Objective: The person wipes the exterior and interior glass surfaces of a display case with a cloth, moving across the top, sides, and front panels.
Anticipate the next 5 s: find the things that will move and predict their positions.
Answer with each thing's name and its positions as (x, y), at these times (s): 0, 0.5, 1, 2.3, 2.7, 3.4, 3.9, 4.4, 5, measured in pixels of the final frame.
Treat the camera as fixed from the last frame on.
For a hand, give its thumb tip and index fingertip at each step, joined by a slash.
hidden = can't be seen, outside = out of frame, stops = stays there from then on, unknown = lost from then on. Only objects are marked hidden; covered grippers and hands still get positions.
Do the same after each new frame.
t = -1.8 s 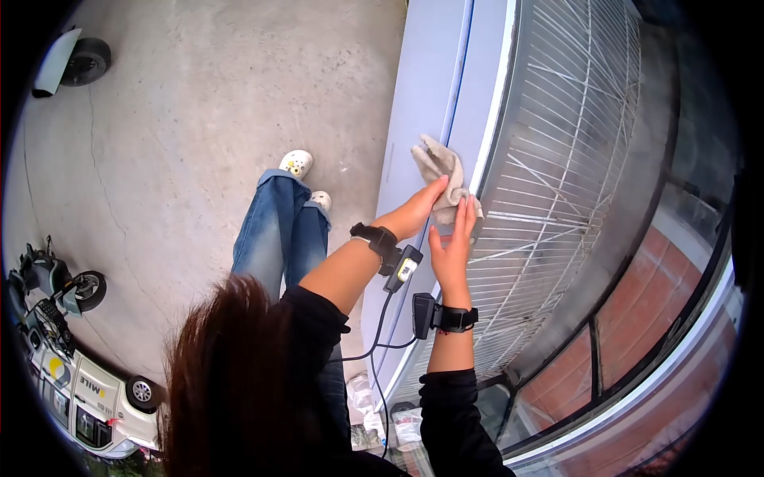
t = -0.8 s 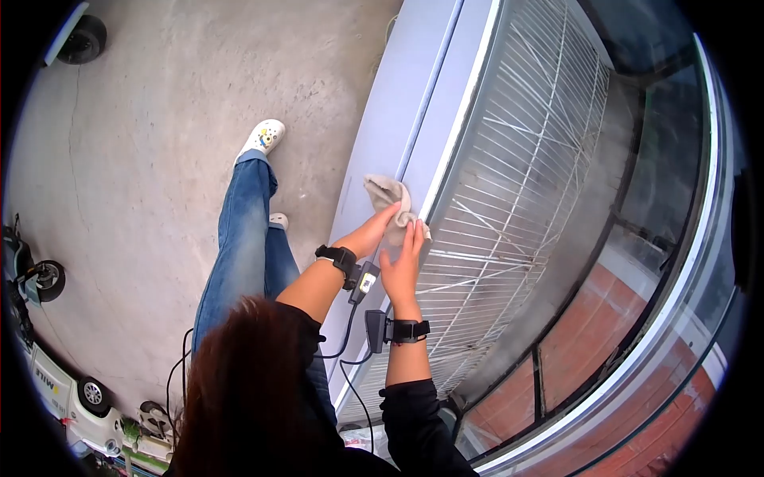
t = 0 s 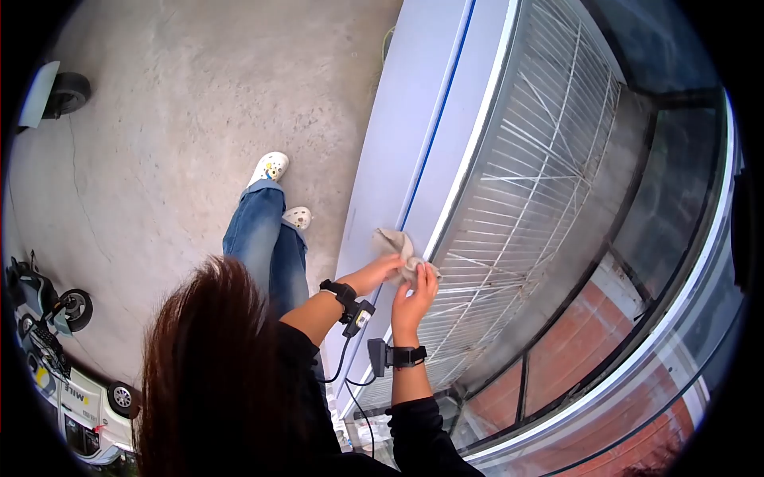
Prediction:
beige cleaning cloth: (405, 254) (413, 255) (410, 248) (399, 252) (423, 205) (403, 261) (418, 225) (469, 64) (458, 97)
left hand: (403, 259)/(412, 261) (409, 258)/(418, 251) (415, 257)/(422, 253) (407, 254)/(414, 258) (425, 202)/(432, 207) (399, 260)/(406, 262) (419, 225)/(420, 227) (470, 68)/(477, 83) (463, 104)/(470, 117)
right hand: (408, 284)/(420, 264) (421, 290)/(426, 276) (389, 284)/(417, 260) (387, 292)/(411, 266) (408, 238)/(441, 211) (393, 290)/(418, 265) (406, 259)/(432, 232) (464, 88)/(491, 62) (449, 133)/(473, 103)

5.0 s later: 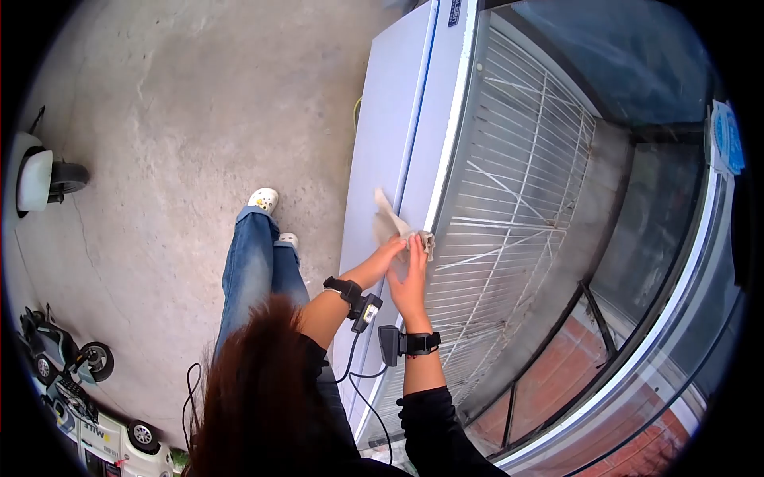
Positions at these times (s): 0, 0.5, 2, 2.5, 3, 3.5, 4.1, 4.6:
beige cleaning cloth: (401, 230) (383, 294) (410, 142) (431, 110) outside (442, 18) (448, 84) (483, 36)
left hand: (404, 240)/(416, 239) (389, 293)/(398, 295) (429, 148)/(433, 159) (432, 113)/(441, 127) outside/(458, 4) (464, 15)/(457, 31) (458, 80)/(460, 83) (487, 13)/(486, 17)
right hand: (393, 267)/(413, 238) (385, 329)/(397, 304) (410, 178)/(431, 143) (434, 152)/(455, 121) (453, 15)/outside (456, 67)/(464, 42) (432, 167)/(450, 153) (497, 116)/(504, 114)

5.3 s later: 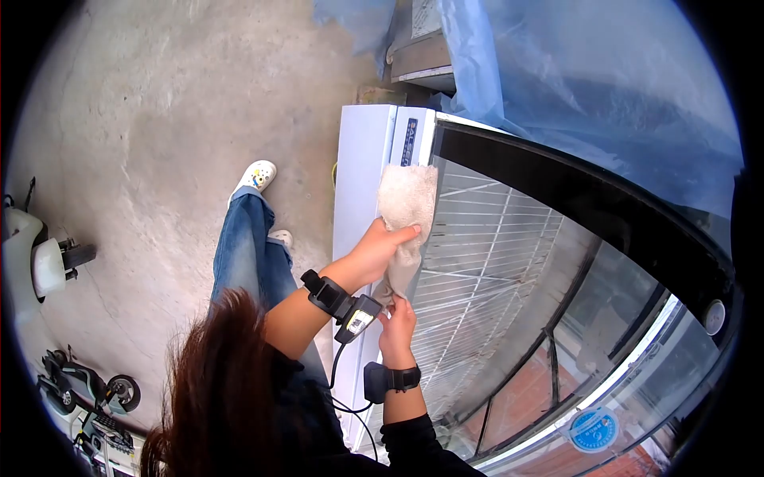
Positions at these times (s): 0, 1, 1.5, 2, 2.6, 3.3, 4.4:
beige cleaning cloth: (406, 227) (460, 202) (553, 268) (530, 326) (529, 434) (498, 357) (503, 440)
left hand: (417, 227)/(421, 220) (491, 236)/(477, 208) (546, 355)/(556, 289) (566, 301)/(574, 289) (572, 420)/(566, 385) (548, 280)/(526, 274) (577, 425)/(565, 399)
right hand: (397, 294)/(391, 294) (446, 293)/(433, 272) (494, 362)/(489, 330) (496, 379)/(490, 356) (498, 456)/(496, 451) (486, 403)/(488, 394) (484, 451)/(481, 436)

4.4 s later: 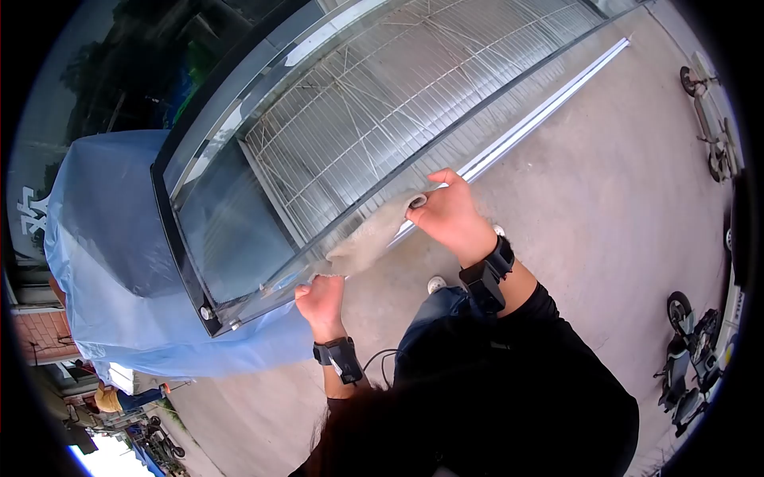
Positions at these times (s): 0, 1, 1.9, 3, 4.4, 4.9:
beige cleaning cloth: (371, 237) (408, 207) (443, 175) (471, 159) (488, 126) (529, 104)
left hand: (304, 287)/(310, 249) (334, 250)/(355, 222) (364, 224)/(397, 195) (407, 194)/(435, 175) (396, 203)/(429, 166) (476, 136)/(491, 121)
right hand: (412, 188)/(409, 186) (468, 167)/(440, 169) (510, 122)/(476, 127) (519, 121)/(493, 123) (556, 98)/(522, 88) (567, 73)/(549, 81)

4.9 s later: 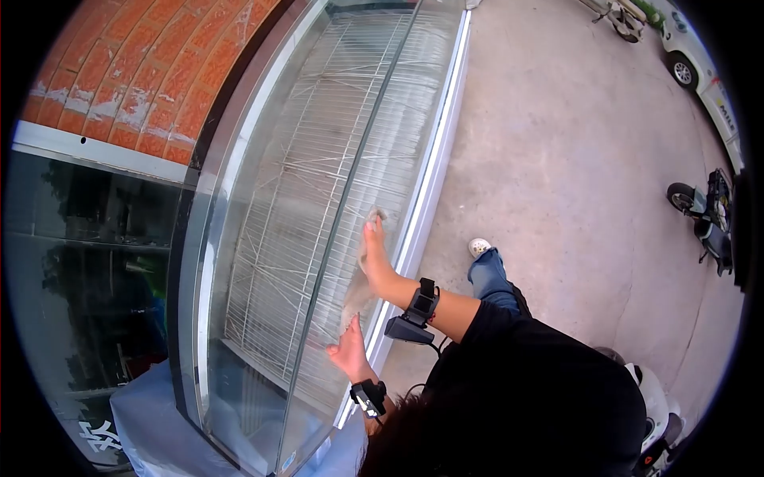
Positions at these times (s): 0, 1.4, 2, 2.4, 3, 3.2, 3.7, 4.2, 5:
beige cleaning cloth: (359, 280) (353, 271) (368, 234) (413, 160) (434, 76) (430, 62) (412, 92) (394, 140) (428, 66)
left hand: (328, 349)/(344, 307) (326, 359)/(323, 306) unknown
right hand: (370, 226)/(374, 220) (384, 182)/(351, 200) (386, 145)/(364, 164) (429, 107)/(409, 119) (450, 41)/(432, 50) (452, 21)/(429, 31) (428, 47)/(413, 61) (402, 76)/(394, 89) (432, 38)/(423, 41)

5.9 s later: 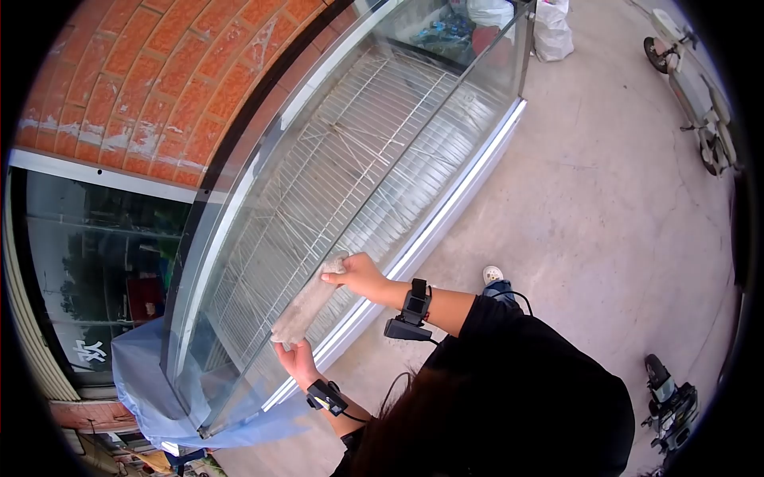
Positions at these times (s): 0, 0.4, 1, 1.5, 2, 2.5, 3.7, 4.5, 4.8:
beige cleaning cloth: (306, 304) (361, 240) (300, 293) (288, 278) (290, 271) (256, 326) (330, 226) (358, 198) (366, 171)
left hand: (274, 334)/(275, 323) (319, 283)/(325, 271) (265, 340)/(267, 327) (269, 323)/(251, 305) (312, 290)/(291, 271) (276, 338)/(260, 323) (354, 269)/(328, 232) (382, 246)/(359, 205) (381, 216)/(364, 175)
right hand: (327, 274)/(328, 274) (388, 200)/(384, 199) (323, 260)/(321, 268) (320, 238)/(303, 222) (310, 265)/(298, 246) (282, 343)/(262, 320) (358, 240)/(346, 210) (379, 226)/(373, 190) (388, 193)/(383, 161)

